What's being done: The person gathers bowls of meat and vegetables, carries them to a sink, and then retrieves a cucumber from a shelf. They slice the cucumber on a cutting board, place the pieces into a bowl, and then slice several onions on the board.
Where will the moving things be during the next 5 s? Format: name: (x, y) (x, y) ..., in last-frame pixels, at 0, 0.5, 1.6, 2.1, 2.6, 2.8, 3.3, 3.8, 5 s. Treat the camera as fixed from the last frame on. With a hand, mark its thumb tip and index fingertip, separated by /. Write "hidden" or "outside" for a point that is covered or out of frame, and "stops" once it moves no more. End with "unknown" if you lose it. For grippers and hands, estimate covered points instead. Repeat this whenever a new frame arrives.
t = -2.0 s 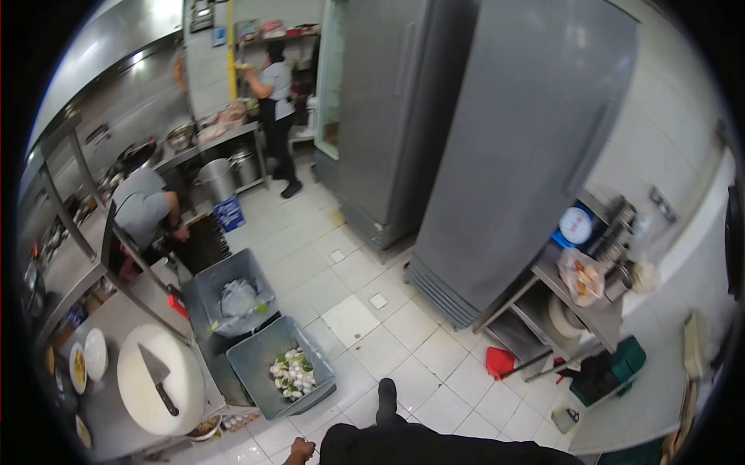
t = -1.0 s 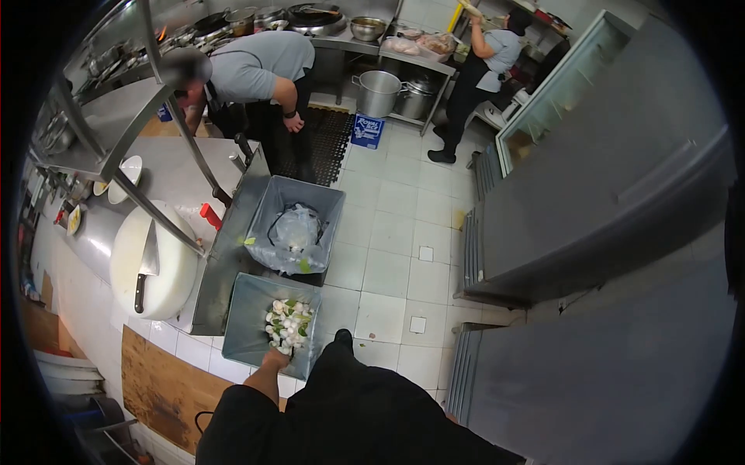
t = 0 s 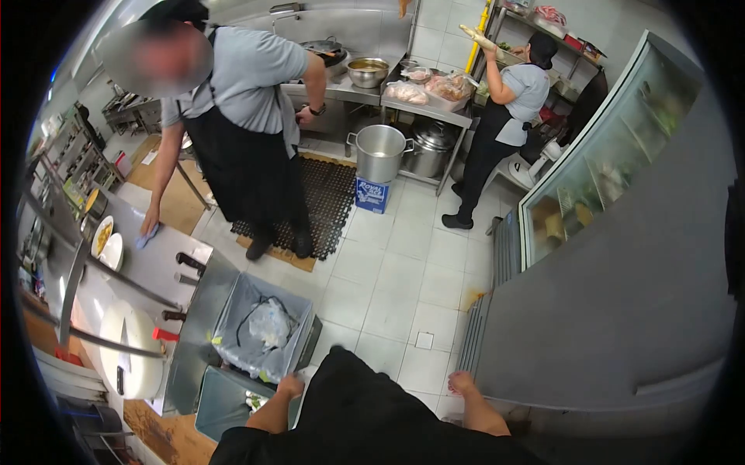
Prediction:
left hand: (303, 380)/(298, 376) (315, 285)/(310, 287) (350, 217)/(346, 221) (338, 246)/(333, 250) (340, 260)/(335, 264) (348, 244)/(346, 247) (314, 289)/(306, 292) (361, 275)/(356, 278) (342, 297)/(337, 301)
right hand: (449, 374)/(447, 377) (439, 342)/(438, 347) (458, 251)/(456, 255) (448, 270)/(446, 276) (448, 296)/(446, 302) (444, 298)/(442, 301) (447, 320)/(444, 326) (463, 300)/(460, 304) (460, 291)/(458, 299)

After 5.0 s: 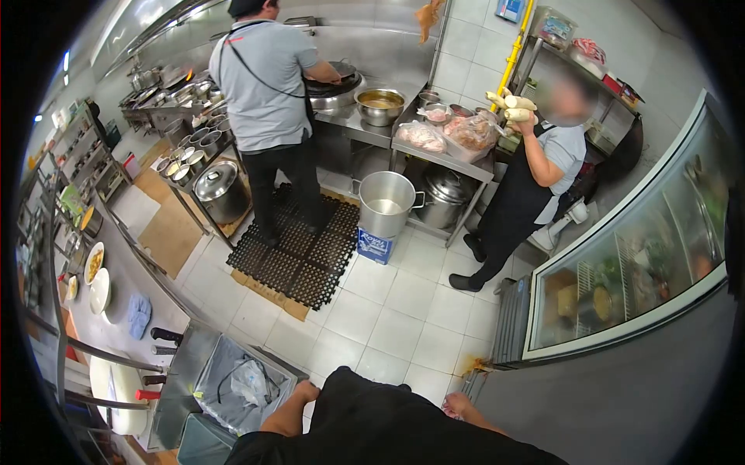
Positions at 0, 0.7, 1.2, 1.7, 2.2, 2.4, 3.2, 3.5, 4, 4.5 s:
left hand: (319, 387)/(315, 387) (310, 383)/(306, 384) (301, 377)/(296, 377) (294, 371)/(290, 371) (315, 385)/(309, 382) (343, 377)/(337, 376) (398, 361)/(391, 367) (430, 316)/(426, 324) (455, 239)/(452, 247) (482, 182)/(481, 189)
right hand: (446, 394)/(442, 400) (437, 396)/(433, 403) (426, 398)/(425, 404) (417, 390)/(415, 396) (441, 404)/(438, 408) (459, 416)/(458, 421) (518, 360)/(517, 359) (531, 320)/(535, 325) (529, 161)/(529, 158) (544, 75)/(545, 76)

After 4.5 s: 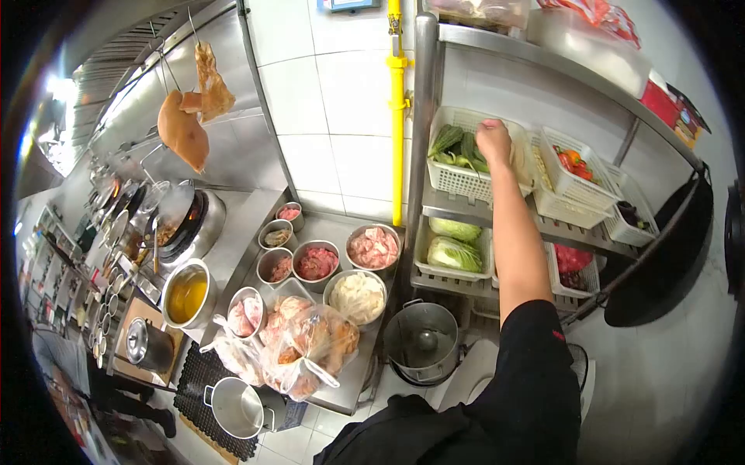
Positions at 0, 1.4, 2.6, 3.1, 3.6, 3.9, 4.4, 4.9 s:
long green ridged cucumber: (471, 146) outside hidden hidden hidden hidden hidden hidden
left hand: (321, 438)/(324, 442) outside unknown
right hand: (476, 121)/(483, 121) outside unknown

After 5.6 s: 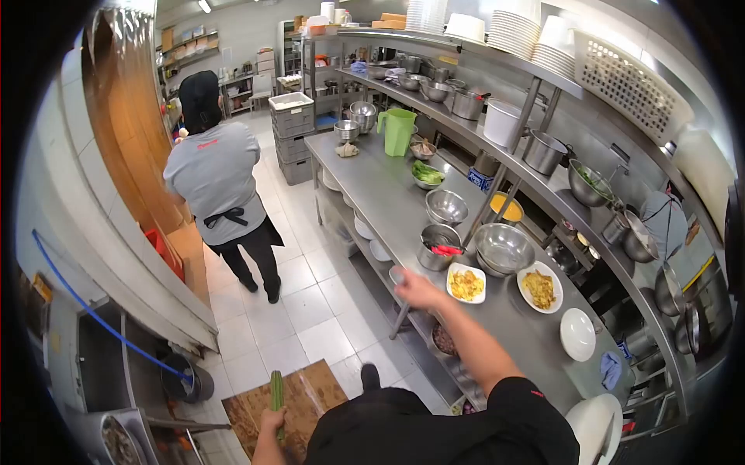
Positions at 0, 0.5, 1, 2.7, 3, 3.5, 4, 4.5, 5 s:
long green ridged cucumber: (277, 399) hidden hidden hidden (268, 223) (281, 227) (341, 277) (458, 358) (589, 407)
small steel bowl of cucumber chunks: hidden (381, 61) (381, 61) hidden (380, 55) (370, 117) (417, 332) (529, 421) (565, 388)
left hand: (286, 407)/(282, 414) (293, 361)/(288, 369) (288, 281)/(281, 286) unknown
right hand: (398, 288)/(397, 267) (412, 106)/(419, 86) (427, 95)/(438, 84) unknown

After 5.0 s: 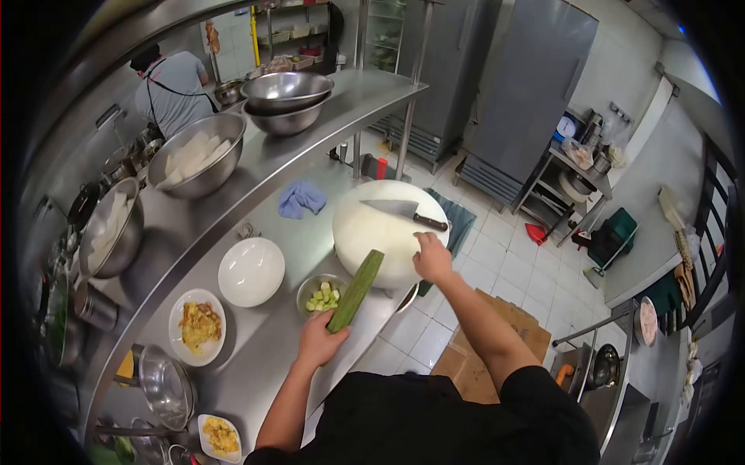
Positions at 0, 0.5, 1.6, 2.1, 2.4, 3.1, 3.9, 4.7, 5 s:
long green ridged cucumber: (355, 291) (394, 232) (391, 229) (386, 216) (389, 228) (394, 236) stops
large kitchen knife with dark handle: (402, 212) (399, 185) (385, 183) (384, 210) (379, 209) (392, 224) (428, 219) (419, 225) (425, 222)
left hand: (346, 328)/(335, 308) (389, 255)/(378, 240) (392, 249)/(374, 240) (393, 222)/(374, 203) (390, 247)/(379, 237) (392, 242)/(382, 228) (405, 234)/(399, 230) stops
right hand: (417, 253)/(416, 232) (426, 190)/(424, 183) (418, 184)/(419, 180) (409, 206)/(407, 202) (411, 209)/(412, 204) (418, 214)/(419, 214) (465, 203)/(461, 198) (451, 213)/(450, 210) (464, 205)/(459, 202)

